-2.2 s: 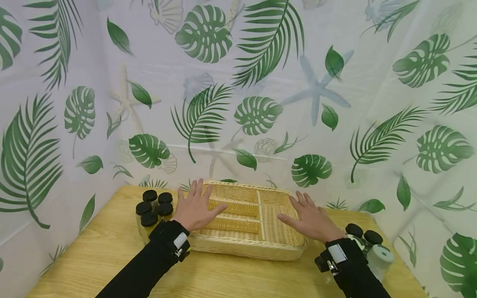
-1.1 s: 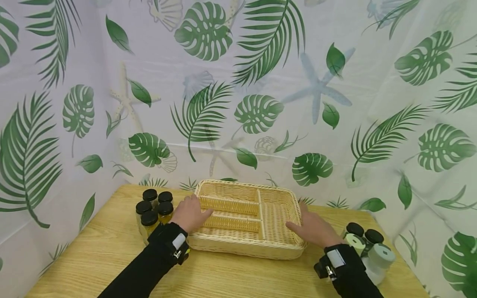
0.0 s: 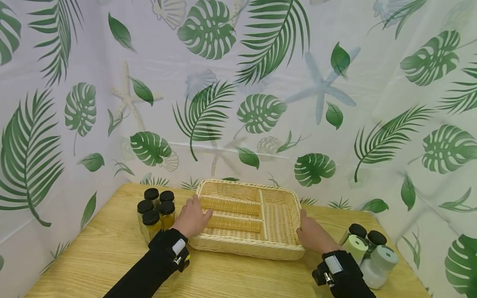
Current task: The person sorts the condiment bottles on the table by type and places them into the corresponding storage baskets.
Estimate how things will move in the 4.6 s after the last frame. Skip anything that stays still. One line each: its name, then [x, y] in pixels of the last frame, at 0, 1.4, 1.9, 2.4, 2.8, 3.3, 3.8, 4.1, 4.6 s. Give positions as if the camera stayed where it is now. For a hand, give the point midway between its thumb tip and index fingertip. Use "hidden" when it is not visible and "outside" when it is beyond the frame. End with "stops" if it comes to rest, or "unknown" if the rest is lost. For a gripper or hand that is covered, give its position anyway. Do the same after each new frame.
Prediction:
wicker divided basket: [247, 220] [248, 221] [248, 226] [249, 231] [250, 235] [250, 239] [251, 244] [250, 246] [250, 249]
left hand: [213, 199] [213, 200] [212, 203] [212, 206] [211, 210] [211, 214] [210, 218] [209, 220] [208, 222]
right hand: [303, 212] [303, 213] [305, 217] [306, 222] [308, 226] [309, 231] [310, 234] [311, 236] [312, 239]

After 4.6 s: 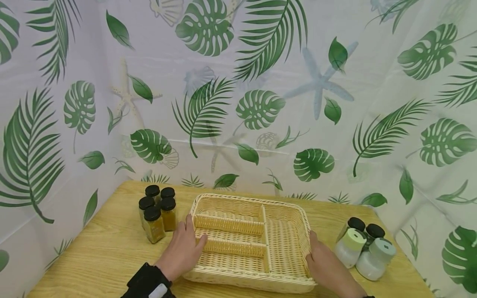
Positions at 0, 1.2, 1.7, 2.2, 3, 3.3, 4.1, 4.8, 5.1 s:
left hand: [209, 218] [209, 218] [209, 219] [209, 220] [206, 218] [201, 214] [185, 204] [175, 204] [175, 205]

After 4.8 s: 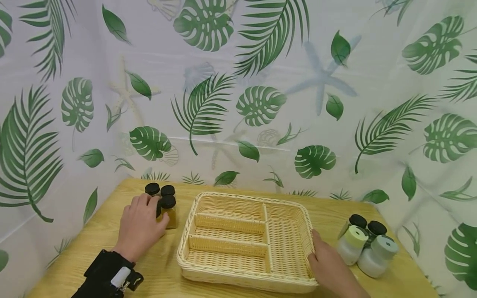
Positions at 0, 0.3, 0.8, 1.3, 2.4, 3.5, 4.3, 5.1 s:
black-lidded jar of tan spice: [157, 215] [157, 215] [158, 216] [157, 217] [160, 225] [175, 205] [206, 191] [232, 189]
left hand: [175, 202] [175, 204] [173, 205] [172, 206] [175, 206] [190, 190] [215, 182] [239, 182]

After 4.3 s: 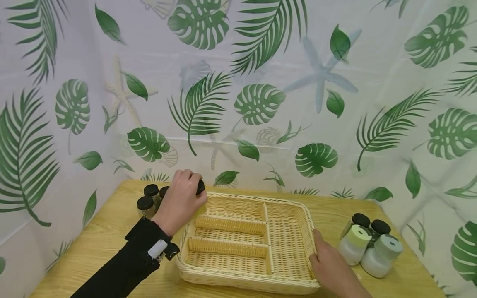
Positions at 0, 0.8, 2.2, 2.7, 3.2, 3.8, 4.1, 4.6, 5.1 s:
black-lidded jar of tan spice: [199, 197] [226, 194] [251, 207] hidden hidden hidden hidden [260, 212] [254, 208]
left hand: [213, 184] [237, 182] [258, 192] [262, 191] [267, 194] [268, 195] [268, 196] [268, 196] [264, 189]

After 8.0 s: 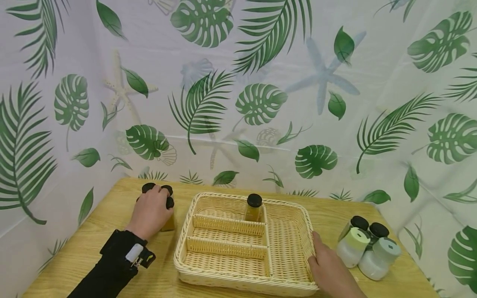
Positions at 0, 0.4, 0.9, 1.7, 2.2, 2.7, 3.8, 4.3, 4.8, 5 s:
black-lidded jar of yellow spice: [169, 214] [169, 215] [170, 215] [177, 201] [180, 194] [193, 190] [217, 202] stops
left hand: [183, 197] [183, 198] [182, 198] [189, 190] [194, 184] [206, 180] [230, 190] stops

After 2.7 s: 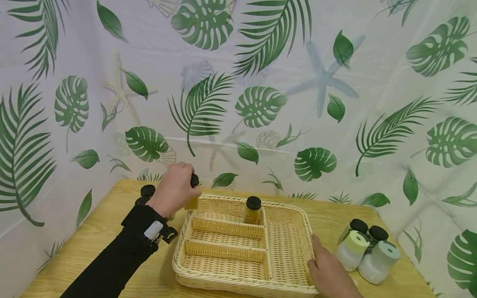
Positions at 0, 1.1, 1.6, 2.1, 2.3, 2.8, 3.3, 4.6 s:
black-lidded jar of yellow spice: [192, 192] [216, 204] stops
left hand: [205, 182] [229, 192] [230, 195] [231, 195] [232, 194] [232, 195] [226, 188] [177, 191]

